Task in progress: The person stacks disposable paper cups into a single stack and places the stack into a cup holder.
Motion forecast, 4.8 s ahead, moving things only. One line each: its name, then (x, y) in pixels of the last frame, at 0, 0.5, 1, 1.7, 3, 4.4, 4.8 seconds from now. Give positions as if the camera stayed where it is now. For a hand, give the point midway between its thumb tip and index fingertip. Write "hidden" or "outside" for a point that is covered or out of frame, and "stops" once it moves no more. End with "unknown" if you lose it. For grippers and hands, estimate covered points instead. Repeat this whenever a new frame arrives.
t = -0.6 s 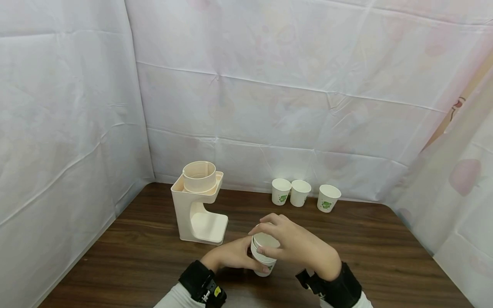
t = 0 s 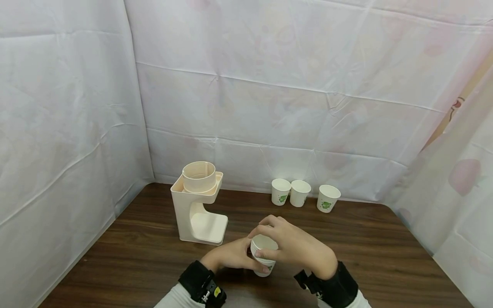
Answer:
right hand: (253, 250) (253, 248) (265, 235) (270, 218) (273, 197) (271, 185) (270, 187)

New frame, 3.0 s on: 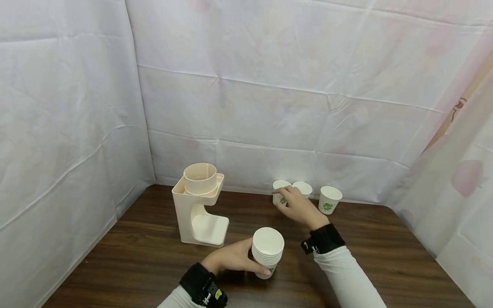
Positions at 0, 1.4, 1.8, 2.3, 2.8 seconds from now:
white paper cup with green logo: (280, 192) (279, 195) (278, 195) (277, 198) (278, 202)
right hand: (274, 198) (272, 186) (272, 188) (270, 189) (269, 193)

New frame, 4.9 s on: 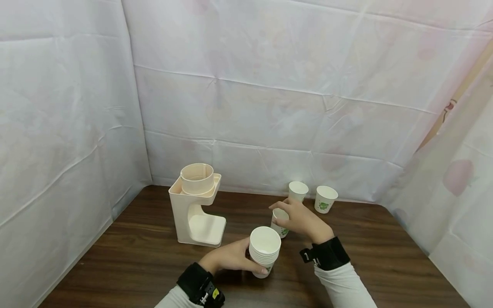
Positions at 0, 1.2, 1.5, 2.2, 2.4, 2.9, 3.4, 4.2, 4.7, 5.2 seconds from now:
white paper cup with green logo: (280, 222) (285, 216) (282, 220) (271, 230) (269, 232) (264, 244) (263, 247) (265, 240) stops
right hand: (272, 217) (281, 210) (278, 214) (263, 229) (259, 232) (253, 244) (252, 248) (265, 238) (276, 225) (283, 211)

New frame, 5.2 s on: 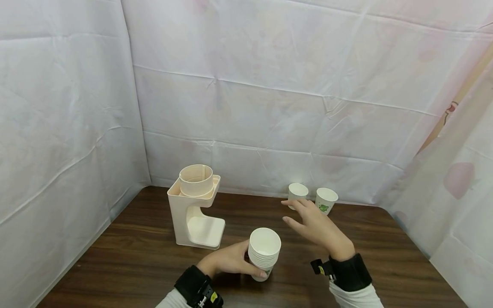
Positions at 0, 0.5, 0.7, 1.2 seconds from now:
right hand: (283, 213) (287, 210) (287, 207) (288, 199)

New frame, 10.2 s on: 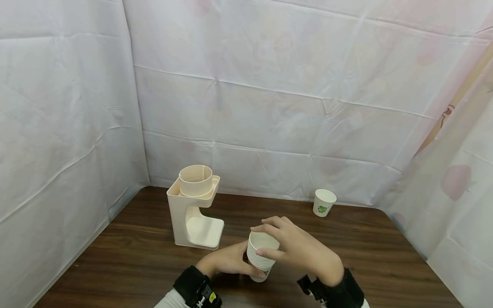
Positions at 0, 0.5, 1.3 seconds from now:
right hand: (255, 243) (270, 230) (291, 212)

